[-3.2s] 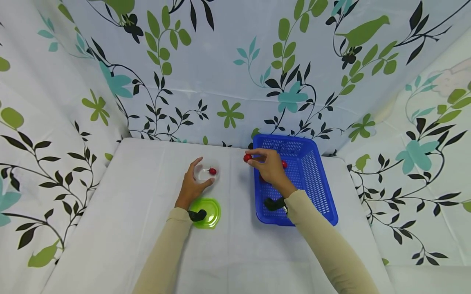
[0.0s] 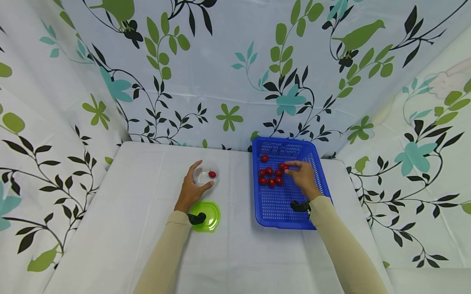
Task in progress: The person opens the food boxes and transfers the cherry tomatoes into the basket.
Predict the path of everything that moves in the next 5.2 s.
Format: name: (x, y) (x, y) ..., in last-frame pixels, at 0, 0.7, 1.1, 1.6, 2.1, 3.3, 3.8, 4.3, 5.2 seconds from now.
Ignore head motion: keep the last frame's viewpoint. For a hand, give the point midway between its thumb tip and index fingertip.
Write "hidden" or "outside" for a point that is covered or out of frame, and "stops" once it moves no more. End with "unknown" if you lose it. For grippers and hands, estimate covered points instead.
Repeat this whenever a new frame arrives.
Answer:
red cherry tomato: (285, 167) (287, 171) (287, 175) (285, 177) stops
right hand: (282, 167) (283, 172) (283, 174) (281, 177) (279, 177) (279, 170) (273, 167) (268, 164) (252, 159)

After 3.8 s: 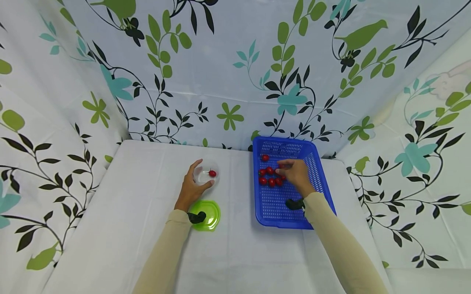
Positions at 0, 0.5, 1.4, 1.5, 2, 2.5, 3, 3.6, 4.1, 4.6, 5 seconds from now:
red cherry tomato: (212, 173) (212, 173) (212, 173) (212, 173) (212, 173) (212, 173) (212, 173) hidden hidden (202, 176) (202, 176)
right hand: (274, 167) (269, 163) (252, 159) (250, 159) (234, 159) (222, 161) (211, 165) (201, 169) (195, 171) stops

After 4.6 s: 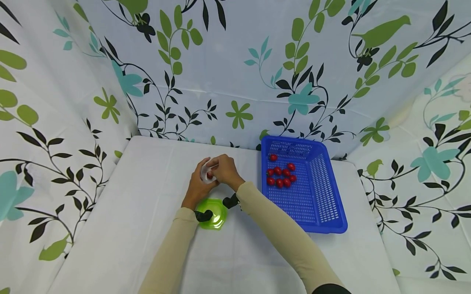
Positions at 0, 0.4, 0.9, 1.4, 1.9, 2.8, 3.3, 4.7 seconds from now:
red cherry tomato: (210, 174) (210, 175) (208, 176) (207, 177) (207, 177) (208, 174) (213, 172) (229, 166)
right hand: (206, 168) (205, 171) (202, 174) (202, 175) (202, 175) (203, 173) (208, 170) (224, 163)

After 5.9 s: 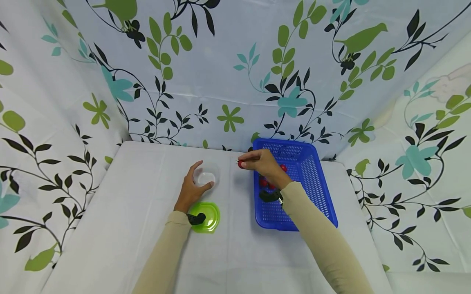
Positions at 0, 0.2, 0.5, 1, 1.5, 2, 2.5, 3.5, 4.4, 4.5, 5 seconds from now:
red cherry tomato: (241, 164) (245, 163) (250, 163) (260, 162) (268, 163) (276, 164) (283, 166) (284, 169) (290, 173) stops
right hand: (236, 162) (240, 161) (247, 160) (255, 159) (265, 161) (272, 162) (279, 164) (282, 167) (286, 171) stops

